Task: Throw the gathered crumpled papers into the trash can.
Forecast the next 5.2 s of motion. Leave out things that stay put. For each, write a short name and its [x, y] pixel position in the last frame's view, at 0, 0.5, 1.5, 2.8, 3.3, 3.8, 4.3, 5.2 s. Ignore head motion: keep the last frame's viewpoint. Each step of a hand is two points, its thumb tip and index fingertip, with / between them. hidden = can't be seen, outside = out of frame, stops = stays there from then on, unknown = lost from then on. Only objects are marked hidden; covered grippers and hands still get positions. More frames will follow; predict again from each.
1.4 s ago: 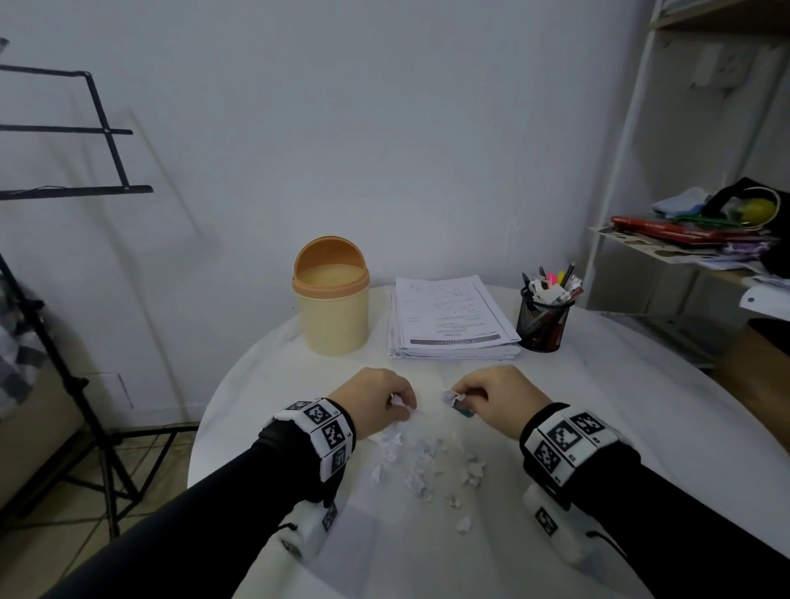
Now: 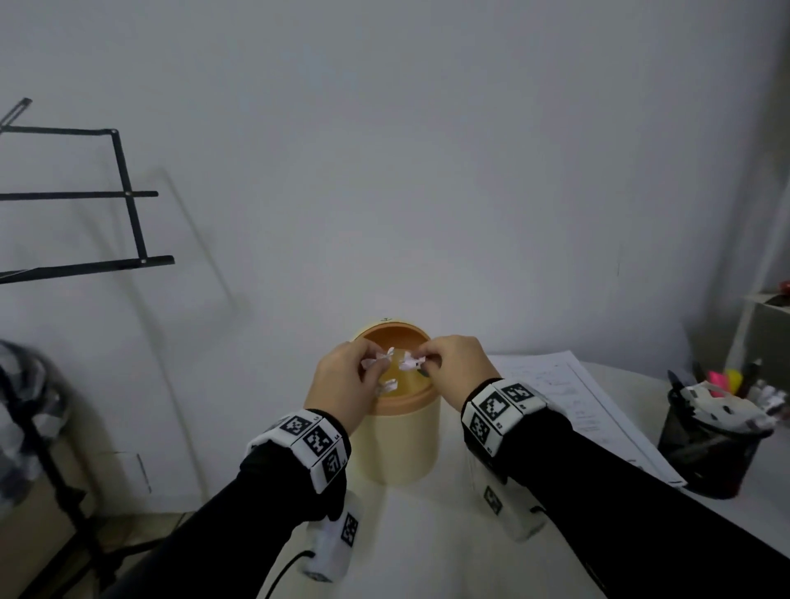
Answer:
bunch of printed crumpled paper scraps: [411, 362] [417, 377] hidden hidden hidden hidden hidden hidden
bunch of small white paper scraps: outside outside outside outside outside outside outside [496, 520]
bunch of small white paper scraps: outside outside outside outside outside outside outside [567, 520]
left hand: [384, 357]/[382, 358] [374, 372]/[395, 368] [389, 365]/[400, 357] outside outside outside outside [491, 486]/[500, 480]
right hand: [425, 359]/[411, 353] [425, 365]/[410, 355] [428, 364]/[406, 346] outside outside outside outside [525, 490]/[528, 486]

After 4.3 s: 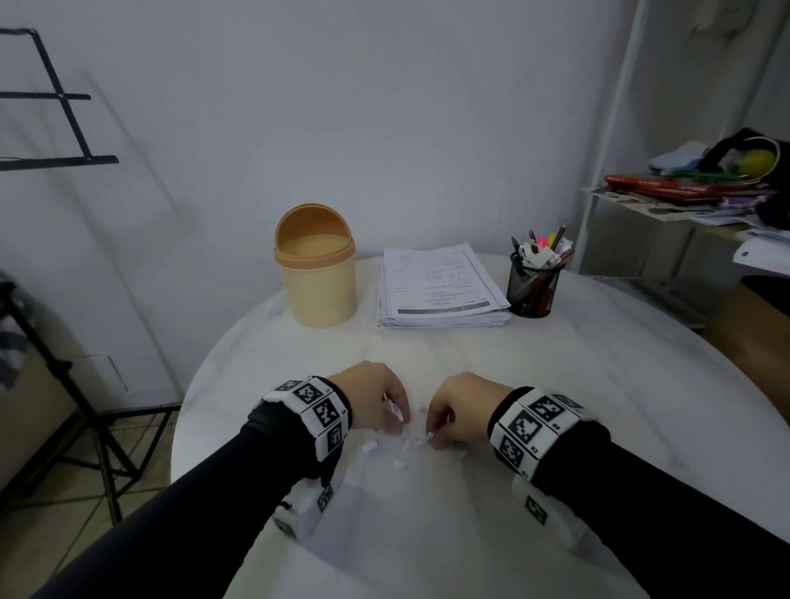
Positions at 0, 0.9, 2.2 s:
bunch of small white paper scraps: [394, 410] [347, 275] [313, 246]
bunch of small white paper scraps: [431, 433] [390, 279] [329, 235]
left hand: [400, 428]/[411, 420] [364, 288]/[368, 282] [311, 240]/[313, 236]
right hand: [433, 440]/[425, 430] [386, 290]/[387, 286] [328, 231]/[327, 231]

